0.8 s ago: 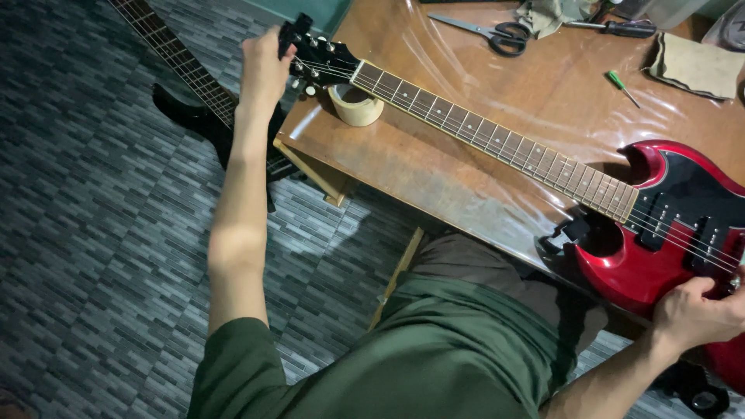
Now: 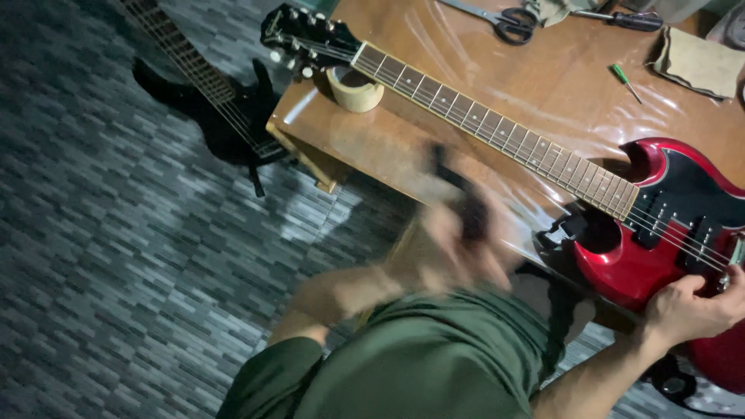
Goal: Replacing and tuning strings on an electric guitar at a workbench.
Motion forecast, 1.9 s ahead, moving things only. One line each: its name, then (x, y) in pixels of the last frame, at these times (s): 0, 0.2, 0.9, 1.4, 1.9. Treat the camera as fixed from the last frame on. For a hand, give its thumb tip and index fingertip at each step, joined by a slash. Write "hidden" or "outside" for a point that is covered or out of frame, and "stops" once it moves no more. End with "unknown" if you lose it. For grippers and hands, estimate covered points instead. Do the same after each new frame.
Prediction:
black string winder: (463, 198) (614, 387) (498, 218) (247, 37) (338, 43)
left hand: (447, 245)/(480, 231) (549, 383)/(586, 341) (526, 250)/(529, 246) (269, 42)/(260, 33) (343, 50)/(339, 45)

